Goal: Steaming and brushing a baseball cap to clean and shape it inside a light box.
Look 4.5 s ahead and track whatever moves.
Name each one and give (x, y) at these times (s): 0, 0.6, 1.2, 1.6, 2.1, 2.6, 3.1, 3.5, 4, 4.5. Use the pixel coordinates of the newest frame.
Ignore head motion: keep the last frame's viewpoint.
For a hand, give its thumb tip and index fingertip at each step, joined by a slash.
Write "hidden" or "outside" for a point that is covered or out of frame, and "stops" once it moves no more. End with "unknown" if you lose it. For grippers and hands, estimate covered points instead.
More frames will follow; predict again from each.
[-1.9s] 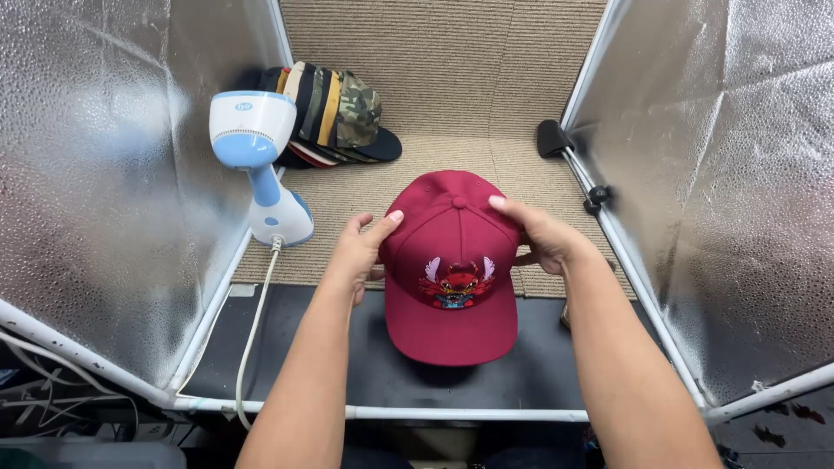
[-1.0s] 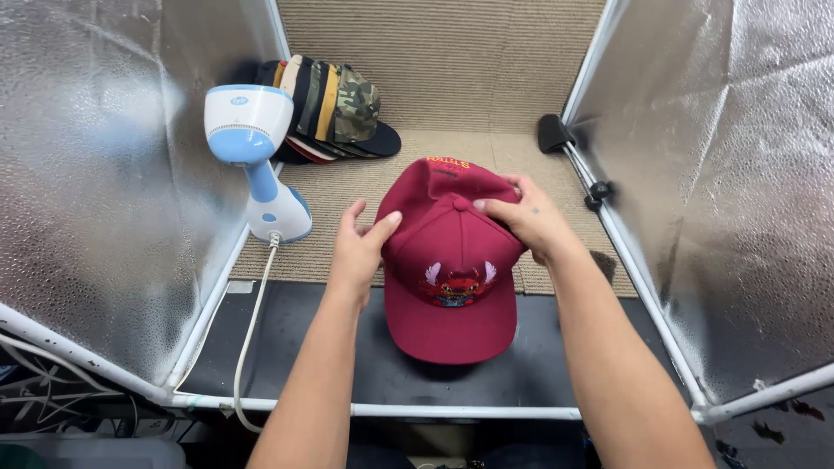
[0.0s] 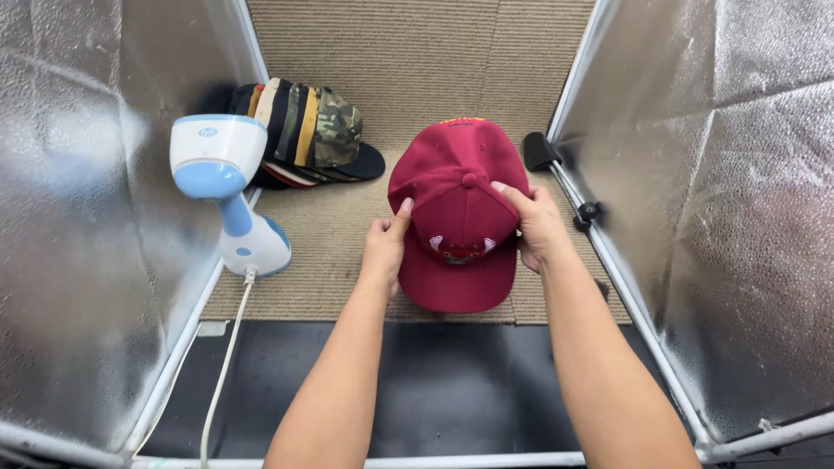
maroon embroidered baseball cap: (457, 214) (453, 210) (455, 280) (429, 316) (446, 336) (449, 325) (444, 338) (450, 346) (464, 320) (453, 334)
wooden bristle brush: (602, 290) (602, 290) (602, 290) (602, 290) (582, 323) (621, 229) (423, 279) (443, 249) (372, 396) (444, 254)
left hand: (411, 203)/(404, 227) (409, 196)/(402, 217) (406, 283)/(416, 264) (370, 351)/(374, 344) (369, 358)/(372, 355) (393, 367)/(383, 352) (409, 385)/(396, 366) (418, 392)/(405, 371) (423, 393)/(418, 367) (422, 390)/(407, 367)
right hand: (484, 179)/(503, 185) (480, 184)/(502, 188) (534, 207)/(532, 190) (510, 276)/(488, 241) (587, 261)/(604, 249) (650, 271)/(660, 248) (438, 309)/(436, 272) (448, 284)/(443, 245) (400, 427)/(366, 402) (450, 289)/(445, 254)

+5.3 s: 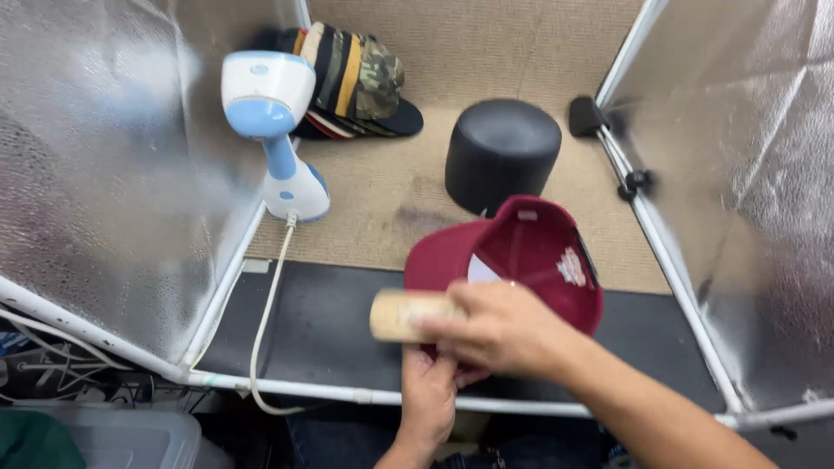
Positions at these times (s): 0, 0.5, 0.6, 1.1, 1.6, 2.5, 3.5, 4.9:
maroon embroidered baseball cap: (506, 268) (497, 286) (509, 274) (497, 291) (470, 271) (458, 273) (442, 267) (485, 253)
wooden bristle brush: (417, 318) (482, 213) (416, 336) (475, 262) (561, 251) (564, 266) (527, 308) (467, 308)
left hand: (455, 334)/(442, 310) (461, 342)/(443, 320) (461, 344)/(458, 320) (438, 269)/(442, 261) (446, 314)/(437, 286) (426, 311)/(435, 290) (416, 309)/(421, 290) (439, 318)/(447, 309)
right hand: (439, 343)/(418, 323) (492, 254)/(487, 225) (439, 363)/(410, 341) (500, 293)/(482, 262) (582, 273)/(589, 232) (558, 304)/(575, 264) (530, 357)/(540, 321) (483, 317)/(472, 291)

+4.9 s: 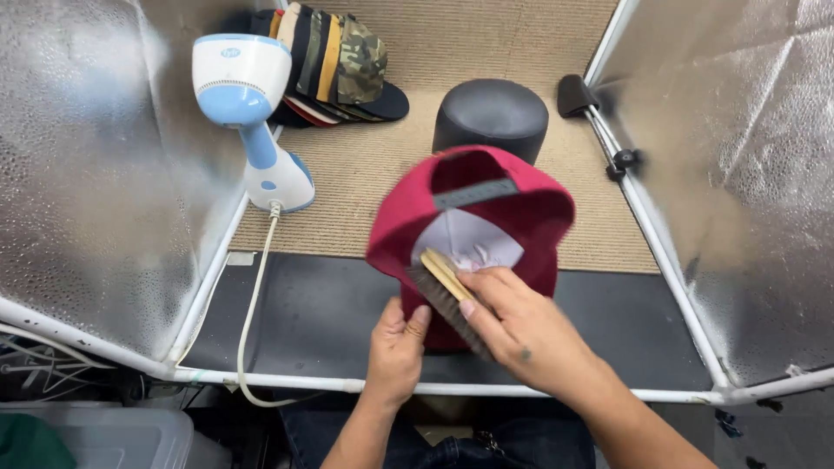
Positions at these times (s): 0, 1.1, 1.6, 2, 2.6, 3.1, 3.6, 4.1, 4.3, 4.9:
maroon embroidered baseball cap: (469, 241) (458, 256) (460, 251) (435, 251) (456, 258) (446, 247) (471, 263) (448, 279) (434, 284) (434, 252)
wooden bristle brush: (450, 297) (466, 269) (440, 265) (451, 282) (465, 273) (428, 309) (464, 263) (471, 278) (477, 287) (461, 266)
left hand: (425, 308)/(432, 298) (417, 326)/(425, 323) (417, 317)/(424, 320) (408, 317)/(413, 318) (408, 318)/(415, 314) (408, 311)/(411, 316) (416, 317)/(424, 316) (398, 287)/(400, 293) (393, 252)/(387, 257) (393, 292)/(394, 270)
right hand: (466, 305)/(456, 279) (469, 279)/(453, 253) (453, 280)/(443, 256) (457, 295)/(437, 262) (472, 280)/(459, 258) (443, 313)/(434, 290) (464, 281)/(458, 257) (472, 305)/(470, 283) (486, 285)/(486, 259) (480, 263)/(477, 236)

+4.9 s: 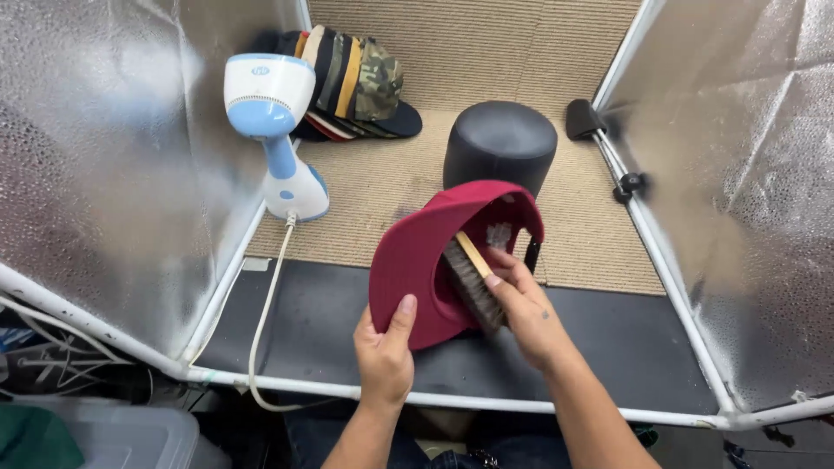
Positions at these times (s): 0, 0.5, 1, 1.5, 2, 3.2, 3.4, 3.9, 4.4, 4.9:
maroon embroidered baseball cap: (450, 263) (452, 269) (458, 269) (441, 267) (461, 268) (478, 284) (458, 260) (485, 257) (495, 256) (482, 233)
wooden bristle brush: (474, 279) (451, 307) (469, 307) (485, 303) (456, 310) (525, 193) (524, 220) (445, 327) (449, 336) (462, 290)
left hand: (409, 300)/(411, 279) (397, 287)/(403, 271) (404, 290)/(409, 272) (387, 284)/(393, 270) (397, 280)/(404, 272) (445, 235)/(442, 220) (430, 218)/(431, 208) (460, 203)/(464, 206) (481, 206)/(483, 214) (434, 223)/(443, 209)
right hand: (493, 277)/(491, 251) (463, 317)/(455, 296) (485, 315)/(478, 289) (488, 317)/(476, 282) (466, 310)/(456, 288) (507, 230)/(560, 172) (506, 257)/(558, 191) (466, 352)/(454, 320) (462, 361)/(460, 333) (468, 307)/(472, 289)

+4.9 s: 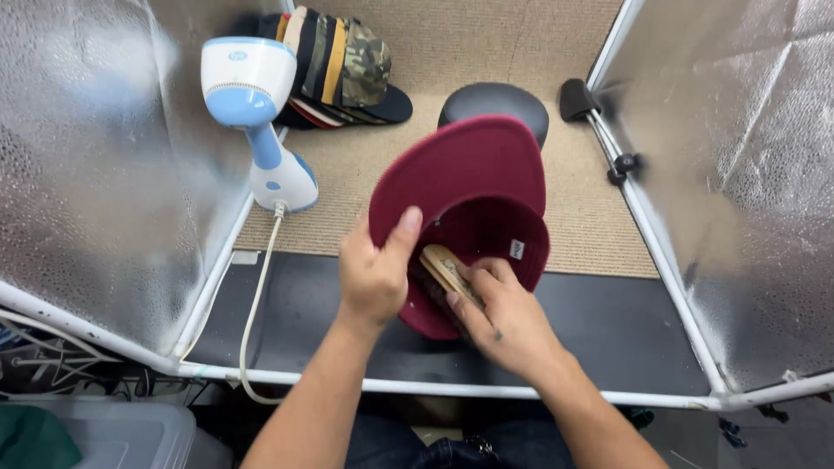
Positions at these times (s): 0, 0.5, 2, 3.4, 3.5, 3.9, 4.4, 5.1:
maroon embroidered baseball cap: (463, 221) (456, 213) (476, 260) (481, 223) (483, 240) (484, 247) (465, 237) (447, 242)
wooden bristle brush: (448, 280) (439, 351) (441, 345) (470, 267) (434, 331) (438, 324) (428, 316) (432, 292)
left hand: (412, 213)/(422, 198) (407, 236)/(417, 230) (474, 199)/(462, 210) (453, 188)/(459, 177) (460, 195)/(465, 184) (460, 195)/(466, 192) (421, 184)/(424, 174) (397, 259)/(395, 252)
right hand: (453, 297)/(458, 278) (430, 325)/(418, 296) (469, 381)/(447, 350) (472, 294)/(477, 278) (446, 352)/(450, 338) (462, 352)/(455, 322) (446, 349)/(442, 327) (447, 325)/(449, 304)

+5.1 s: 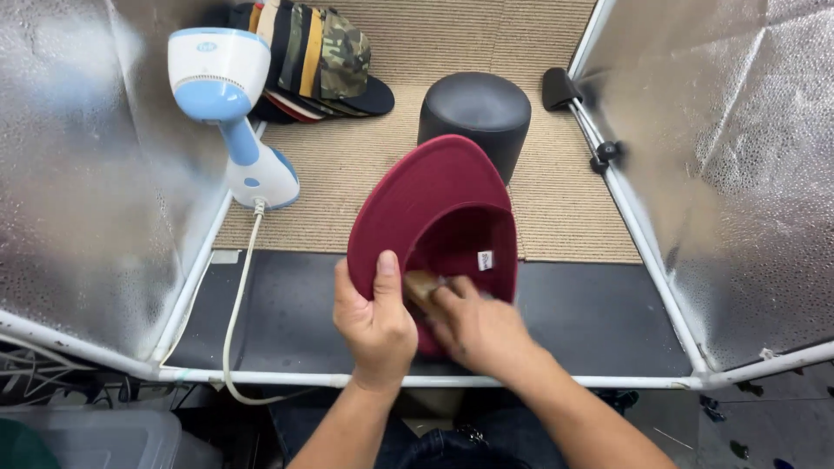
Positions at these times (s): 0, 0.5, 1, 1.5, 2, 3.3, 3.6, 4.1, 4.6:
maroon embroidered baseball cap: (435, 241) (380, 234) (473, 305) (467, 235) (493, 156) (464, 217) (461, 257) (455, 263) (449, 267)
wooden bristle brush: (422, 292) (579, 266) (596, 237) (596, 237) (596, 237) (596, 237) (596, 237) (596, 237) hidden
left hand: (385, 259)/(383, 252) (320, 251)/(314, 227) (444, 405)/(461, 386) (378, 200)/(380, 172) (445, 75)/(449, 68) (397, 133)/(401, 135) (394, 172)/(398, 167) (389, 288)/(365, 265) (401, 319)/(379, 292)
right hand: (437, 324)/(439, 303) (601, 264)/(601, 245) (527, 212)/(475, 222) (532, 142)/(536, 147) (551, 78)/(539, 66) (508, 133)/(499, 130) (506, 172)/(496, 165) (481, 146)/(489, 164) (442, 175)/(436, 180)

